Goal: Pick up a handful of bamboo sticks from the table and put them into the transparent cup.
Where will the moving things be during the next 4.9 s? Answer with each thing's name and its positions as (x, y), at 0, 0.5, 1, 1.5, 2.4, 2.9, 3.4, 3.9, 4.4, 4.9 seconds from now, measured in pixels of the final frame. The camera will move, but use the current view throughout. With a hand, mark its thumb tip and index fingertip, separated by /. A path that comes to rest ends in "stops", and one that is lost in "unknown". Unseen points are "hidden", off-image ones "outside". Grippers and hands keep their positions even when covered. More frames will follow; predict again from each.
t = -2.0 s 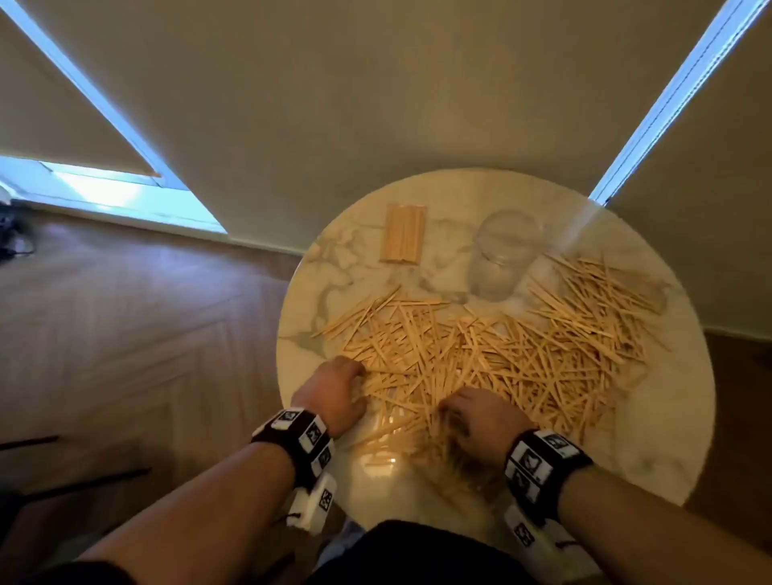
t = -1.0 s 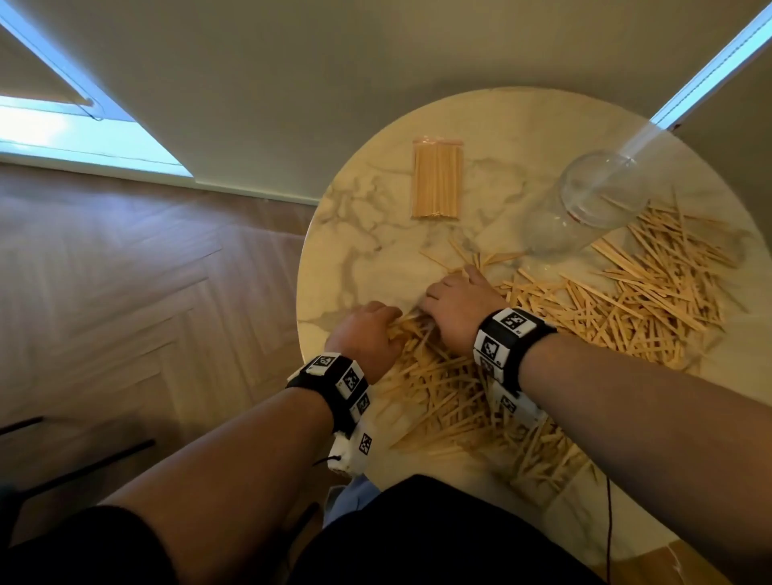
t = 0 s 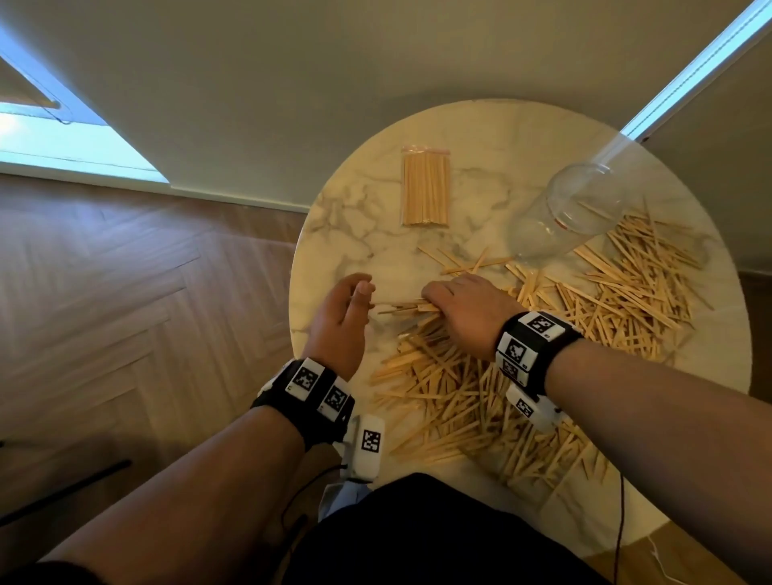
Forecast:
handful of bamboo sticks: (422, 308) (433, 279) (607, 176) (648, 199) outside (691, 197) (639, 222) (528, 279) (736, 155) (592, 207)
left hand: (364, 280)/(371, 279) (406, 245)/(426, 249) (481, 253)/(514, 286) (613, 296)/(598, 319) (603, 264)/(635, 291) (586, 286)/(625, 337) (568, 244)/(630, 257) (629, 162)/(619, 197) (582, 220)/(576, 192) (585, 225)/(570, 162)
right hand: (446, 307)/(424, 298) (412, 288)/(427, 282) (608, 124)/(577, 173) (665, 178)/(647, 201) outside (755, 211)/(694, 249) (678, 232)/(622, 277) (531, 303)/(550, 309) outside/(767, 148) (597, 186)/(597, 173)

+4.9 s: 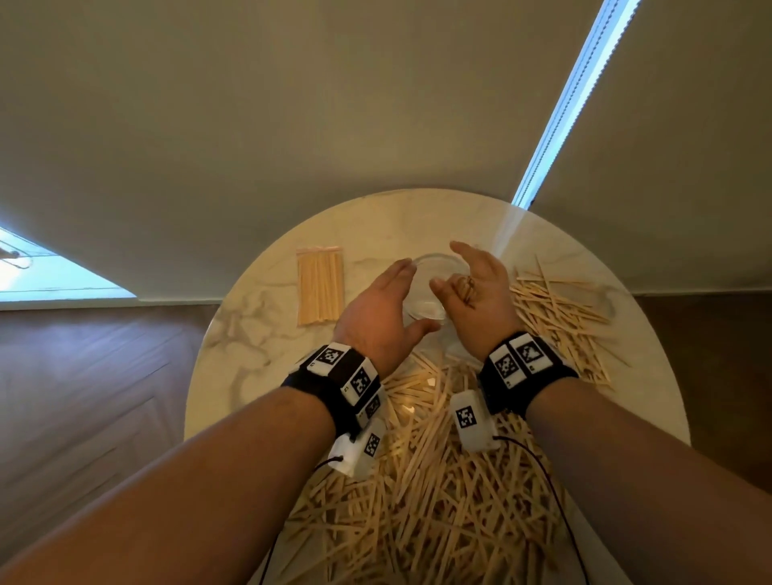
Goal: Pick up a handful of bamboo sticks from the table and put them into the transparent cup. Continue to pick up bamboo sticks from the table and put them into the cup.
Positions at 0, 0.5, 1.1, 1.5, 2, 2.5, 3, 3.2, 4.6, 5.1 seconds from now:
handful of bamboo sticks: (463, 287) (427, 296) stops
handful of bamboo sticks: hidden hidden (323, 463) (305, 467) (313, 476) (313, 433) (294, 399) (290, 401) (390, 331) (443, 337)
left hand: (436, 316)/(412, 257) (393, 397)/(375, 357) (343, 561)/(330, 502) (317, 542)/(282, 464) (285, 504)/(273, 474) (256, 459)/(260, 454) (237, 415)/(239, 400) (252, 413)/(244, 389) (323, 404)/(330, 385) (367, 429)/(376, 428)
right hand: (436, 279)/(442, 262) (470, 332)/(480, 312) (389, 532)/(367, 513) (340, 526)/(307, 445) (329, 467)/(318, 441) (313, 434)/(319, 423) (310, 395)/(313, 388) (288, 411)/(314, 399) (347, 324)/(371, 368) (416, 308)/(418, 369)

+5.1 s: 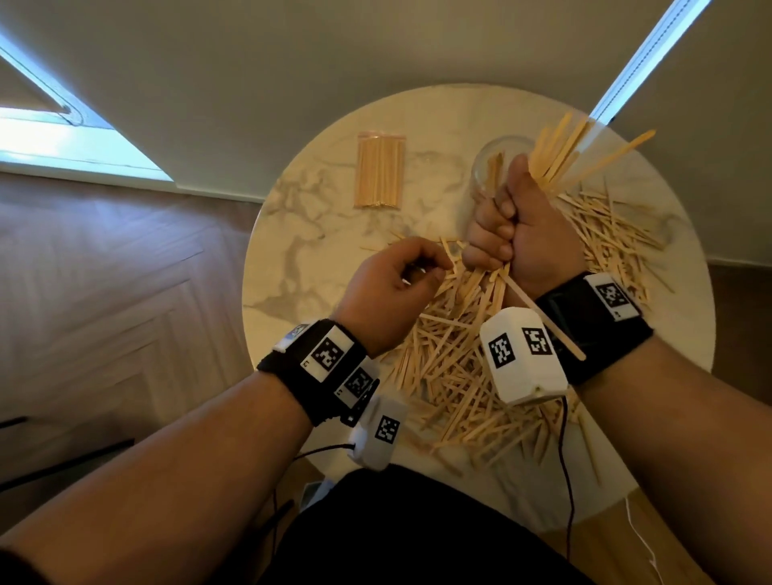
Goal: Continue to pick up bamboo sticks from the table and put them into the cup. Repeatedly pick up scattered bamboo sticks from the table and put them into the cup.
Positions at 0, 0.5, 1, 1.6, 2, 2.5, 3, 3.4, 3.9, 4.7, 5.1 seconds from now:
handful of bamboo sticks: (531, 195) (541, 208) (552, 211) (456, 256) (437, 246) (504, 198) (626, 160) (568, 205) (609, 124) (504, 171) hidden
left hand: (439, 274)/(450, 271) (546, 344)/(548, 320) (465, 257)/(470, 228) (476, 183)/(447, 156) (470, 172)/(416, 121) (389, 114)/(446, 148) (462, 241)/(541, 262) (463, 242)/(496, 237) (480, 206)/(483, 215) (514, 199)/(493, 156) (458, 299)/(446, 274)
right hand: (515, 157)/(507, 214) (519, 190)/(500, 236) (526, 184)/(519, 233) (422, 271)/(450, 294) (403, 265)/(418, 270) (460, 188)/(488, 233) (617, 96)/(570, 197) (503, 179)/(498, 213) (600, 53)/(575, 139) (519, 170)/(517, 190) (550, 271)/(550, 271)

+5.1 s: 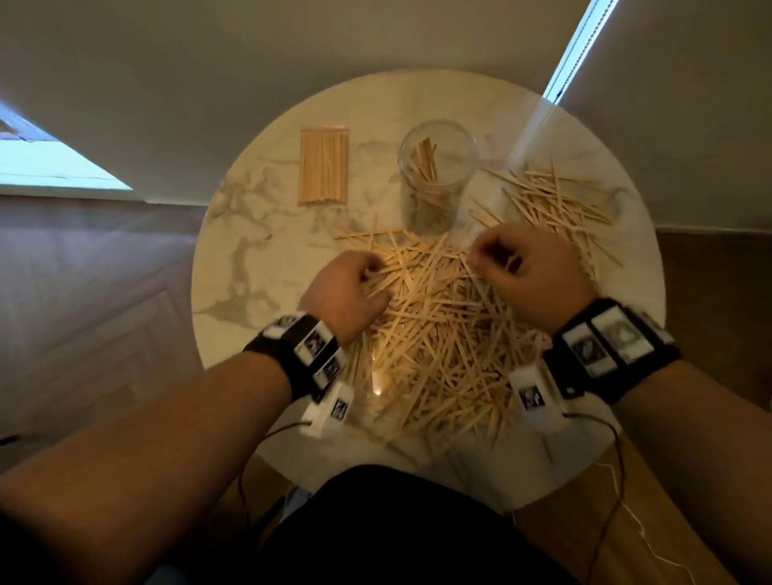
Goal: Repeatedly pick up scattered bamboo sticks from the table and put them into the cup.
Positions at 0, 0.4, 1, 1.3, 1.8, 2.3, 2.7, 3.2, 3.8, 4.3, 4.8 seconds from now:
handful of bamboo sticks: hidden (326, 334) (326, 334) (335, 319) (324, 342) (327, 319) (308, 296) (269, 223) (407, 226) (415, 253) (416, 240)
left hand: (393, 291)/(383, 266) (370, 461)/(365, 439) (352, 384)/(331, 359) (309, 370)/(297, 331) (287, 351)/(288, 339) (254, 338)/(259, 339) (225, 310)/(249, 321) (278, 309)/(277, 299) (364, 305)/(353, 259) (382, 312)/(378, 332) (349, 298)/(372, 315)
right hand: (471, 257)/(472, 256) (462, 441)/(456, 424) (415, 359)/(405, 332) (374, 335)/(365, 301) (328, 338)/(316, 306) (326, 317)/(316, 307) (301, 310)/(285, 289) (227, 224)/(255, 232) (407, 137)/(352, 188) (476, 199)/(393, 213) (426, 175)/(401, 191)

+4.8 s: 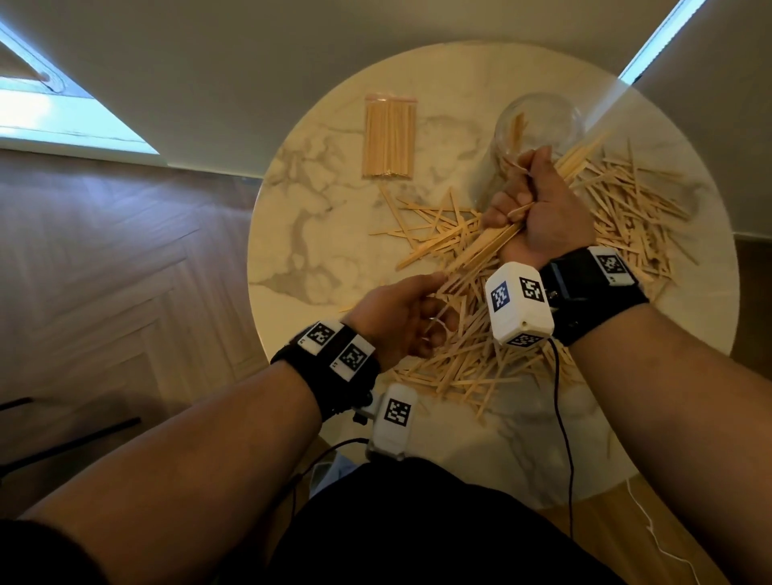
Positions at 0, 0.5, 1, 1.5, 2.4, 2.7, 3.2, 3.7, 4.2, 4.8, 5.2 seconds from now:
handful of bamboo sticks: (516, 220) (502, 160) (493, 153) (476, 201) (427, 266) (621, 89) (573, 121) (518, 144) hidden hidden hidden
left hand: (442, 277)/(460, 296) (431, 242)/(453, 234) (433, 233)/(470, 236) (441, 241)/(478, 240) (413, 159)/(443, 186) (463, 177)/(461, 171) (529, 145)/(519, 111) (415, 233)/(407, 197) (384, 276)/(394, 235) (397, 275)/(395, 265) (411, 309)/(391, 273)
right hand: (540, 150)/(516, 165) (468, 110)/(460, 112) (427, 140)/(432, 109) (417, 189)/(434, 200) (395, 285)/(410, 279) (602, 7)/(584, 88) (546, 103)/(549, 93) (556, 188)/(555, 195) (427, 256)/(425, 218) (466, 287)/(465, 258) (482, 261)/(457, 242)

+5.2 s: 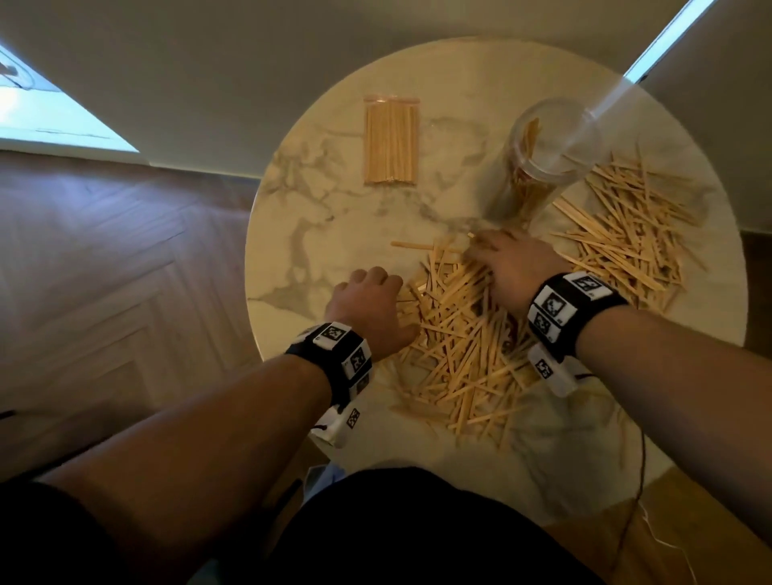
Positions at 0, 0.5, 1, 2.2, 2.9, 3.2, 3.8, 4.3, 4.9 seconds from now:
handful of bamboo sticks: hidden hidden (431, 285) (414, 274) (413, 210) (421, 224) (523, 215) (560, 226) (634, 221)
left hand: (421, 325)/(397, 286) (360, 353)/(338, 321) (381, 352)/(376, 318) (358, 323)/(356, 303) (395, 291)/(381, 274) (470, 283)/(452, 289) (432, 283)/(443, 309) (466, 299)/(494, 308) (510, 290)/(541, 316)
right hand: (493, 273)/(466, 253) (487, 261)/(468, 253) (455, 301)/(419, 270) (425, 273)/(409, 261) (414, 220)/(407, 212) (421, 234)/(416, 226) (490, 204)/(486, 221) (519, 209)/(501, 235) (663, 121)/(637, 192)

